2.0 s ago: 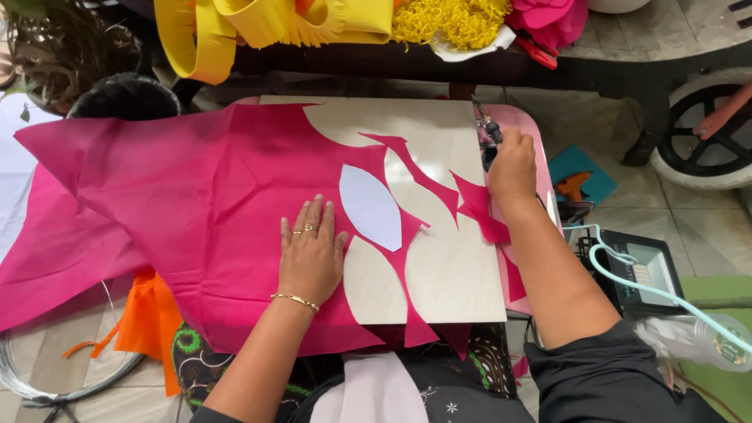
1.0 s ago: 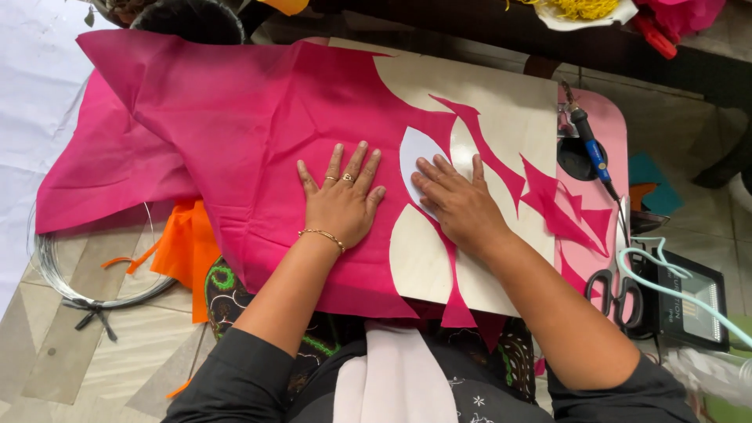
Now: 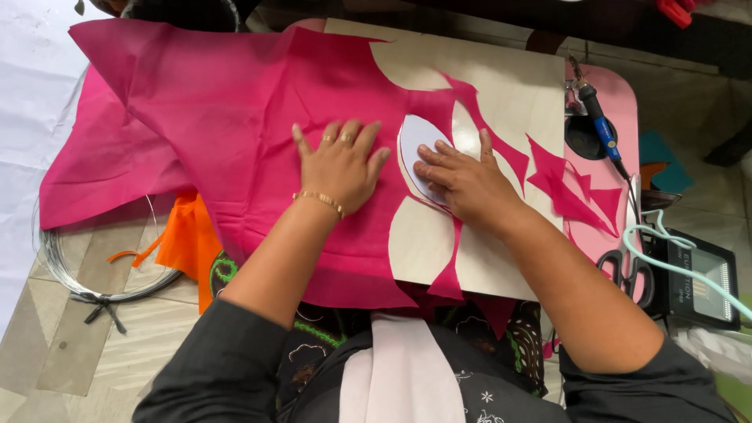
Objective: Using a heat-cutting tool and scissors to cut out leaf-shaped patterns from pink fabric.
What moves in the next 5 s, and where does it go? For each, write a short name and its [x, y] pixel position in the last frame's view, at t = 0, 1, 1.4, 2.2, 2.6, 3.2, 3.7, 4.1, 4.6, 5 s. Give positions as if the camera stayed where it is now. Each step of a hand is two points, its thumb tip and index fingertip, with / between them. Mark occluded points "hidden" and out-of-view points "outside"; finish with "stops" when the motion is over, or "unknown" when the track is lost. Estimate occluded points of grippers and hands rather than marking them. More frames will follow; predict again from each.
white leaf-shaped paper template: [423, 155] [433, 199] [430, 198] [422, 194] stops
left hand: [384, 150]/[379, 126] [423, 194]/[423, 162] [424, 198]/[422, 162] [398, 181]/[398, 147] [401, 181]/[401, 152] [394, 184]/[396, 150] stops
right hand: [428, 184]/[413, 165] [436, 135]/[449, 118] [441, 134]/[446, 128] [430, 225]/[427, 203] [426, 224]/[430, 197] [419, 226]/[437, 191] [431, 213]/[440, 193] [429, 215]/[443, 196] [426, 213]/[439, 187] [425, 211]/[437, 182]

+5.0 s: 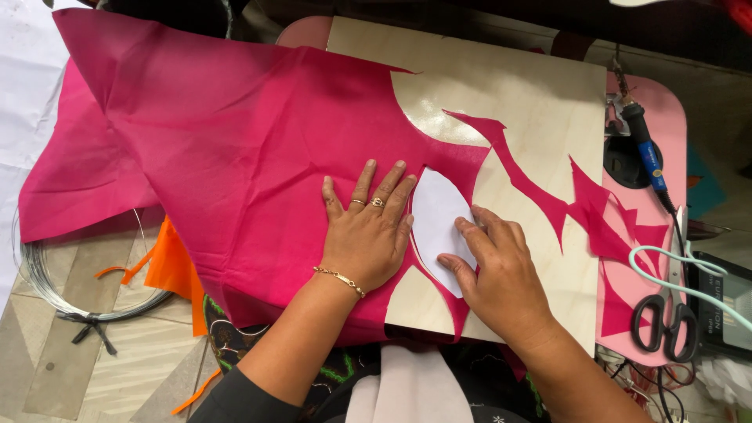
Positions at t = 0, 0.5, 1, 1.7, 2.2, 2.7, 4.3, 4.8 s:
blue and black soldering iron: [643, 141] [643, 141] [643, 141] [643, 141] [643, 141] [644, 140] [715, 138] outside
left hand: [406, 219]/[412, 179] [403, 218]/[413, 178] [403, 226]/[426, 188] [448, 228]/[444, 186] [453, 241]/[446, 189] [462, 248]/[458, 193] [459, 247]/[448, 191] [455, 246]/[443, 192]
right hand: [443, 254]/[458, 220] [442, 252]/[457, 218] [441, 252]/[460, 223] [477, 198]/[471, 190] [575, 166]/[588, 144] [661, 174]/[683, 157] [702, 197]/[685, 172] unknown

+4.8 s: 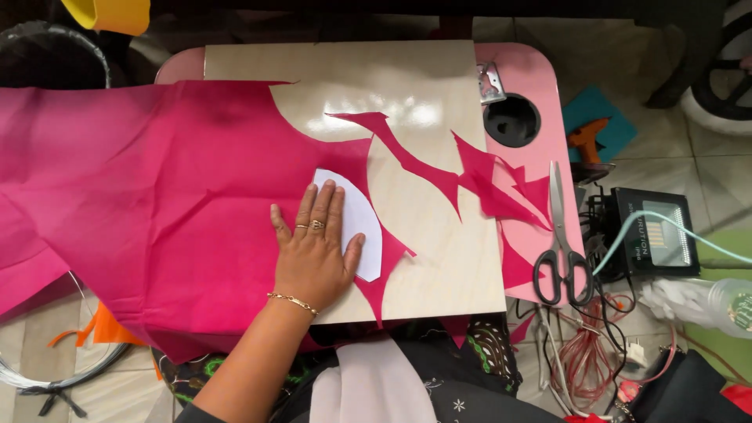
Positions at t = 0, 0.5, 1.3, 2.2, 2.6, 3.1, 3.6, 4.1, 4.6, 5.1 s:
blue and black soldering iron: [606, 146] [667, 208] [429, 204] [417, 205] [414, 202] [413, 201] [415, 203] [417, 206] [421, 211] [424, 216]

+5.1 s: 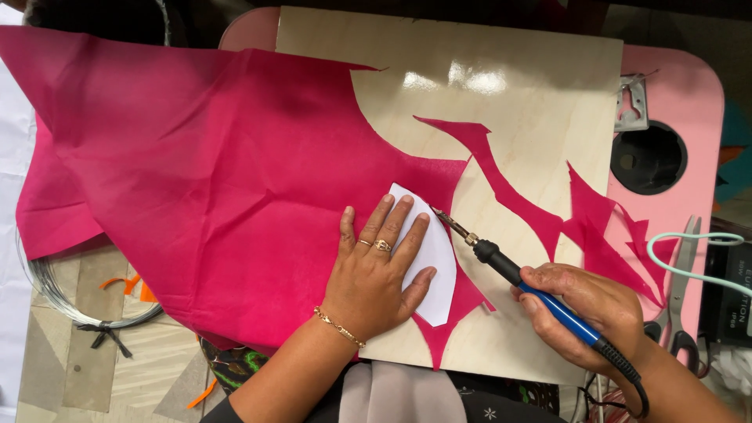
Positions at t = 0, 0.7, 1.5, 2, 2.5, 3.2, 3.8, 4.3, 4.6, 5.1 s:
blue and black soldering iron: [526, 283] [530, 296] [534, 308] [536, 314] [539, 325] [538, 330] [536, 338] [561, 326] [526, 146] [496, 143]
left hand: [432, 269]/[427, 216] [431, 269]/[432, 220] [431, 269]/[433, 222] [431, 269]/[432, 221] [432, 270]/[435, 228] [437, 279]/[437, 235] stops
right hand: [527, 298]/[526, 275] [530, 309]/[532, 286] [535, 323]/[534, 296] [536, 331]/[536, 306] [538, 341]/[540, 315] [536, 343]/[540, 318] [530, 351]/[540, 328] [543, 341]/[550, 329] [452, 206]/[493, 170] [435, 189]/[468, 156]

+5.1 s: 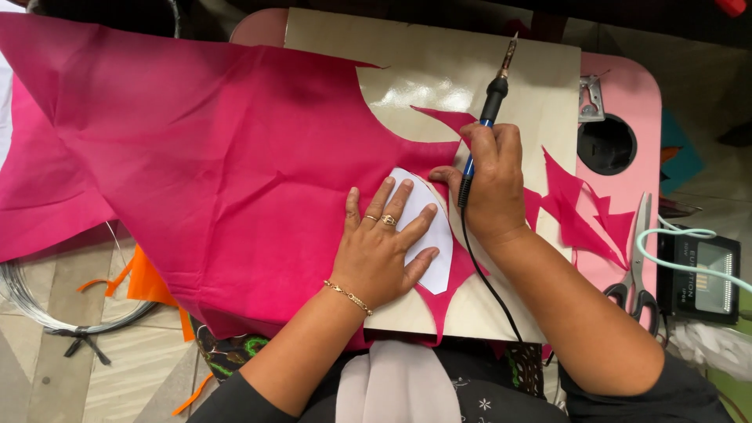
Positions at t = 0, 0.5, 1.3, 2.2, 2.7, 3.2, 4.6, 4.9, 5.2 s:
pink fabric sheet: [223, 179] [226, 179] [202, 188] [210, 185] stops
white leaf-shaped paper template: [424, 231] [427, 238] [425, 231] [433, 219] [434, 227] [437, 222] [433, 216] stops
blue and black soldering iron: [486, 122] [500, 109] [489, 201] [535, 261] [582, 307] [592, 333] [515, 345] [506, 343] [505, 345]
left hand: [435, 251]/[433, 209] [430, 236]/[426, 200] [369, 187]/[379, 146] [428, 273]/[431, 243] [433, 315]/[441, 249] [427, 288]/[442, 251] [443, 279]/[461, 224] stops
right hand: [433, 166]/[463, 133] [438, 155]/[477, 124] [429, 252]/[468, 214] [462, 298]/[512, 268] [573, 318]/[585, 295] [573, 340]/[596, 314] [510, 344]/[517, 334] [504, 346]/[513, 333] [502, 349]/[511, 335]

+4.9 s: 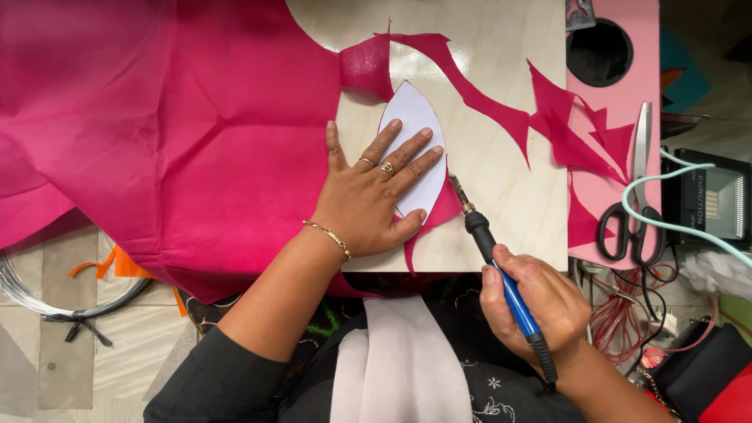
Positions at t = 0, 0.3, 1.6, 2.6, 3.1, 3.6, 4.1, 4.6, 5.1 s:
pink fabric sheet: [170, 127] [170, 127] [170, 127] [170, 127] [170, 127] [165, 145] [162, 143] [157, 150] [157, 150]
white leaf-shaped paper template: [412, 148] [412, 148] [412, 148] [412, 148] [414, 157] [412, 132] stops
blue and black soldering iron: [496, 264] [495, 267] [488, 287] [509, 290] [554, 285] [559, 258] [547, 166] [525, 147] [474, 162]
left hand: [427, 212]/[439, 148] [426, 211]/[440, 149] [427, 214]/[443, 158] [427, 218]/[442, 160] [413, 206]/[439, 165] [429, 179]/[436, 124] [432, 190]/[434, 124] stops
right hand: [493, 269]/[502, 253] [492, 272]/[500, 256] [485, 289]/[491, 279] [505, 297]/[513, 285] [556, 290]/[564, 272] [554, 258]/[560, 246] [475, 189]/[522, 166] [477, 173]/[502, 150] [442, 203]/[446, 187]

